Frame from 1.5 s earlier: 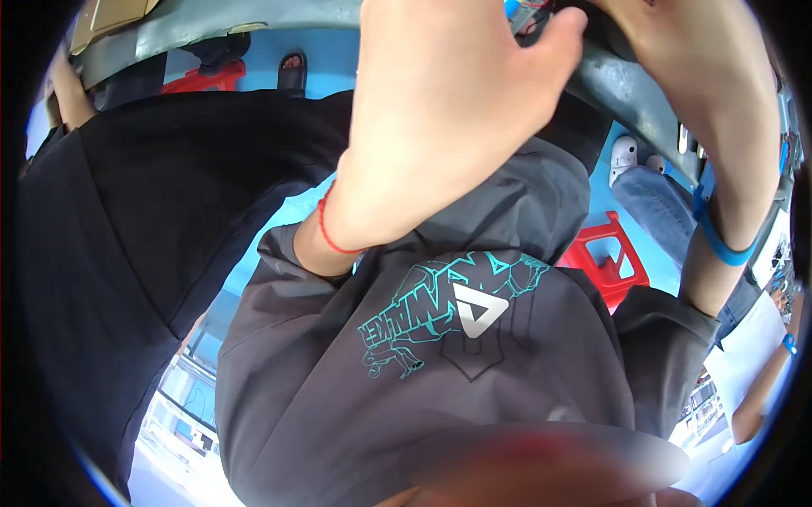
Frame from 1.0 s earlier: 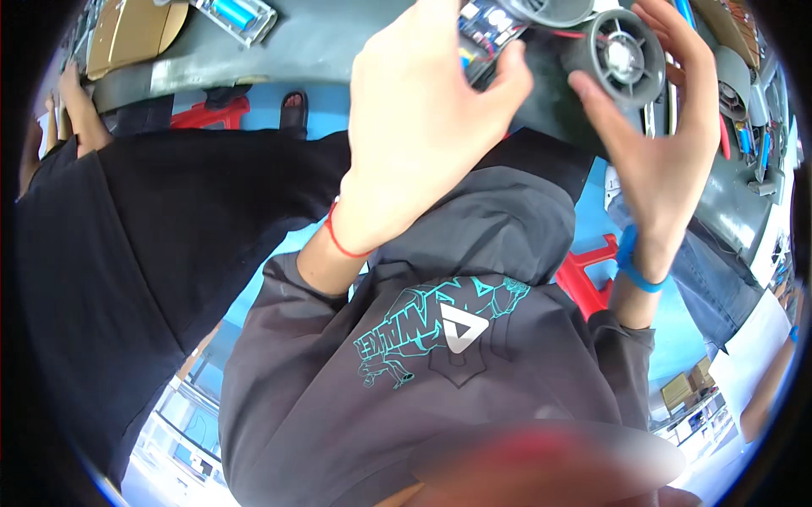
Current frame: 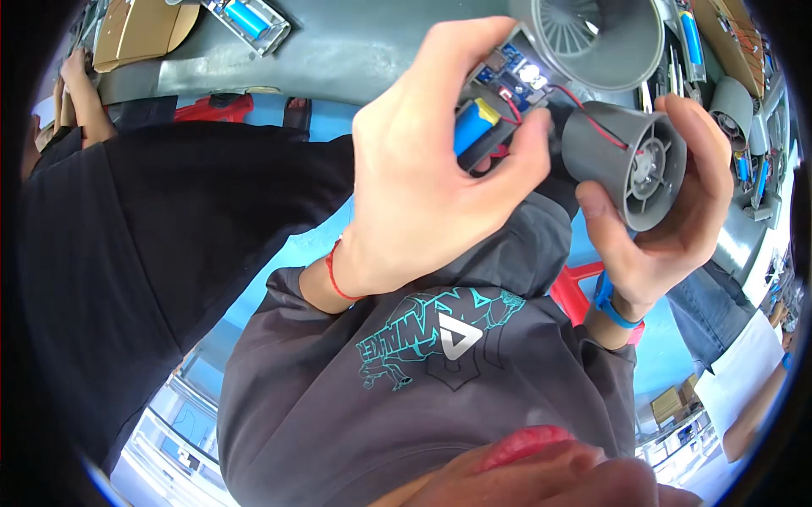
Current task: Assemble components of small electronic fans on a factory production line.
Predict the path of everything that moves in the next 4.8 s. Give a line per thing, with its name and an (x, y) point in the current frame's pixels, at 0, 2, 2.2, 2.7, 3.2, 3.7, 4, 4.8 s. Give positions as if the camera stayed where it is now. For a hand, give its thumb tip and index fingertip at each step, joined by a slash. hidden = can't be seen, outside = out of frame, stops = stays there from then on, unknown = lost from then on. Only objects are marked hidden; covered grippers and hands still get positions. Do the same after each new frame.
grey fan body with blue battery and circuit board: (518, 76) outside stops
grey cylindrical motor housing: (624, 162) (543, 36) (531, 37) (573, 85) (584, 112) (598, 144) (602, 138) (584, 124)
white plastic fan blade: hidden (626, 22) (700, 58) (614, 117) (622, 140) (625, 187) (622, 199) hidden
left hand: (523, 117)/(497, 23) (530, 25)/(559, 3) outside/(558, 29) (516, 16)/(600, 86) (553, 52)/(598, 103) (581, 77)/(614, 135) (597, 87)/(620, 128) (606, 186)/(594, 64)
right hand: (583, 185)/(687, 91) (619, 44)/outside (680, 100)/(692, 18) (594, 170)/(640, 84) (617, 153)/(644, 111) (613, 195)/(639, 110) (616, 189)/(643, 107) (621, 260)/(638, 79)

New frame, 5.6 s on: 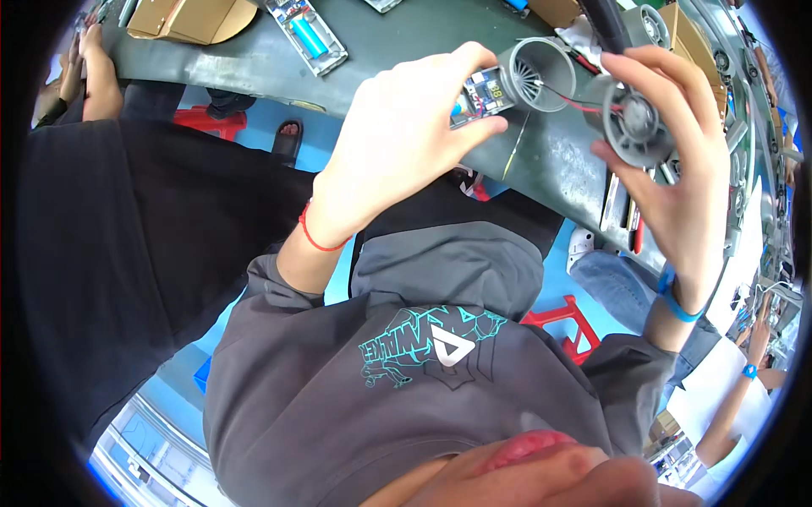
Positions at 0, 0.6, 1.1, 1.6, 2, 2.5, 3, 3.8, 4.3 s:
grey fan body with blue battery and circuit board: (485, 91) (512, 128) (518, 125) (526, 124) (530, 130) (533, 125) (532, 152) (521, 161) (541, 188)
grey cylindrical motor housing: (631, 120) (593, 102) (579, 97) (588, 94) (597, 109) (590, 105) (586, 100) (543, 55) (562, 83)
metal tweezers: (610, 196) (610, 196) (610, 196) (610, 196) (610, 196) (610, 196) (610, 196) (620, 166) (588, 185)
left hand: (497, 127)/(490, 63) (509, 157)/(503, 107) (519, 160)/(506, 111) (519, 162)/(513, 115) (520, 164)/(513, 125) (529, 165)/(516, 118) (560, 128)/(530, 50) (536, 94)/(532, 35) (566, 133)/(550, 57)
right hand: (621, 148)/(610, 65) (617, 142)/(571, 77) (593, 135)/(550, 82) (604, 122)/(562, 57) (618, 134)/(566, 65) (609, 137)/(561, 80) (607, 148)/(548, 74) (630, 202)/(626, 167) (596, 207)/(604, 183)

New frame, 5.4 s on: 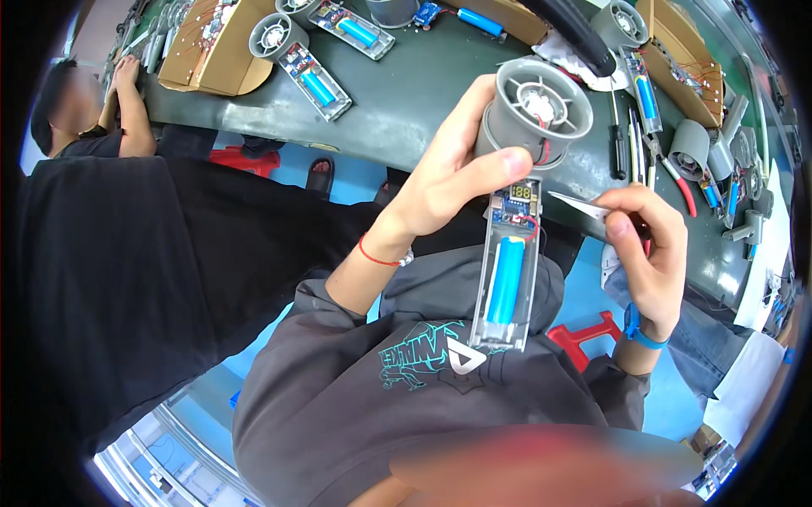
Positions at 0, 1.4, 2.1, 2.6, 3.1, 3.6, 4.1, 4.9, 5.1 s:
grey fan body with blue battery and circuit board: (518, 209) (525, 226) (520, 239) (532, 251) (537, 259) (526, 248) (525, 250) (541, 240) (541, 247)
grey cylindrical motor housing: (539, 112) (544, 140) (543, 154) (546, 165) (549, 173) (525, 170) (517, 181) stops
metal tweezers: (586, 208) (556, 208) (552, 234) (544, 237) (556, 247) (539, 246) (565, 271) (626, 250) (595, 255)
left hand: (526, 156)/(533, 83) (511, 196)/(537, 104) (514, 237)/(540, 108) (521, 217)/(542, 135) (541, 186)/(552, 125) (511, 170)/(524, 127) (511, 165)/(522, 147) (532, 205)/(536, 172) (536, 204)/(531, 178)
right hand: (607, 215)/(597, 205) (572, 207)/(563, 222) (569, 236)/(573, 241) (557, 239)/(566, 246) (568, 241)/(560, 256) (551, 252)/(557, 253) (587, 266)/(572, 273) (591, 272)/(597, 247) (559, 264)/(565, 259)

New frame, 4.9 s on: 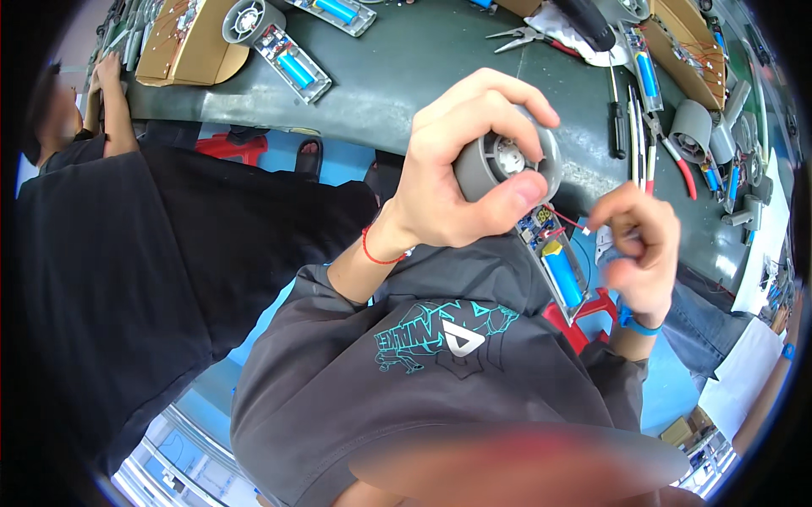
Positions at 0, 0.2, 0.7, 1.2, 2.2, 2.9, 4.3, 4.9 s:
grey fan body with blue battery and circuit board: (538, 226) (537, 231) (522, 206) (518, 143) (516, 144) (515, 140) (512, 125) (501, 136)
grey cylindrical motor housing: (502, 160) (506, 162) (493, 138) (492, 91) (550, 103) (548, 101) (545, 90) (539, 97)
metal tweezers: (627, 236) (594, 240) (590, 240) (561, 180) (525, 174) (523, 171) (533, 137) (508, 140)
left hand: (528, 188)/(531, 151) (532, 187)/(525, 158) (500, 138)/(509, 134) (490, 143)/(495, 114) (501, 125)/(501, 110) (501, 121)/(499, 115) (506, 139)/(488, 111) (474, 118)/(472, 117)
right hand: (591, 260)/(596, 231) (556, 249)/(563, 243) (545, 238)/(561, 242) (551, 189)/(544, 176) (543, 174)/(537, 191) (531, 170)/(527, 204) (533, 136)/(517, 165) (518, 148)/(504, 168)

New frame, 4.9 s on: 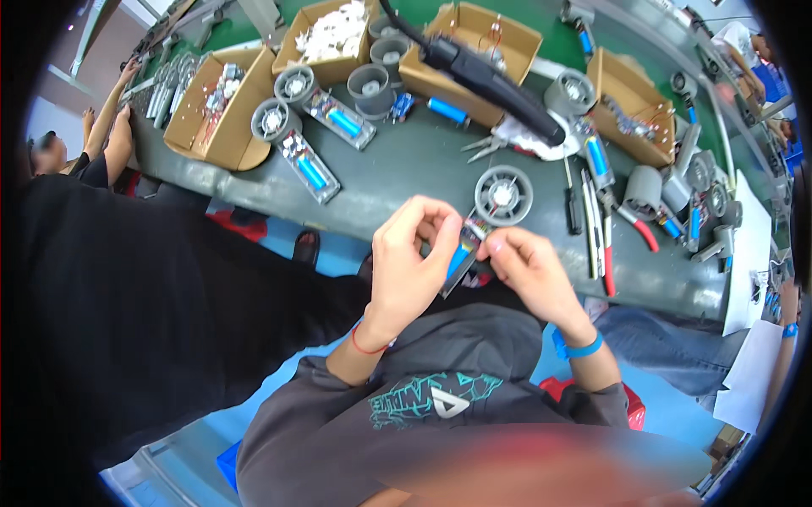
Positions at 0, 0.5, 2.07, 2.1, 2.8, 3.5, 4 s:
grey fan body with blue battery and circuit board: (475, 232) (476, 233) (482, 217) (484, 217) (494, 212) (497, 217) (504, 213)
grey cylindrical motor housing: (504, 196) (503, 196) (498, 175) (500, 177) (510, 174) (515, 175) (518, 176)
metal tweezers: (481, 234) (487, 234) (508, 207) (513, 207) (511, 231) (521, 213) (530, 213)
left hand: (453, 218)/(451, 217) (460, 214)/(472, 216) (494, 239)/(462, 178) (491, 240)/(464, 176) (489, 235)/(489, 224) (497, 241)/(484, 211) (501, 253)/(462, 189)
right hand: (489, 240)/(479, 257) (496, 249)/(484, 262) (517, 220)/(507, 236) (521, 219)/(513, 236) (512, 244)/(512, 236) (537, 230)/(536, 223) (536, 224)/(535, 218)

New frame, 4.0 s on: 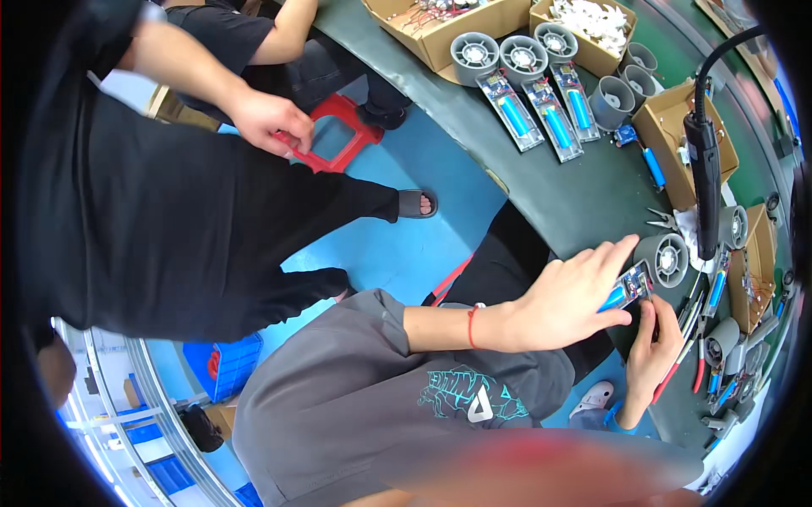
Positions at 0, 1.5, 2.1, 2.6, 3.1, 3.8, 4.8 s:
grey fan body with blue battery and circuit board: (637, 280) (630, 277) (621, 273) (624, 277) (625, 274) stops
left hand: (619, 312)/(630, 240) (575, 182)/(552, 137) (617, 300)/(632, 254) (625, 300)/(642, 250) (636, 289)/(637, 279) (550, 131)/(513, 89) (617, 299)/(620, 241)
right hand: (649, 306)/(648, 300) (649, 307)/(647, 302) (642, 310)/(646, 306) (640, 314)/(645, 308) (642, 308)/(635, 309) (650, 308)/(648, 305) (652, 307)/(654, 300)

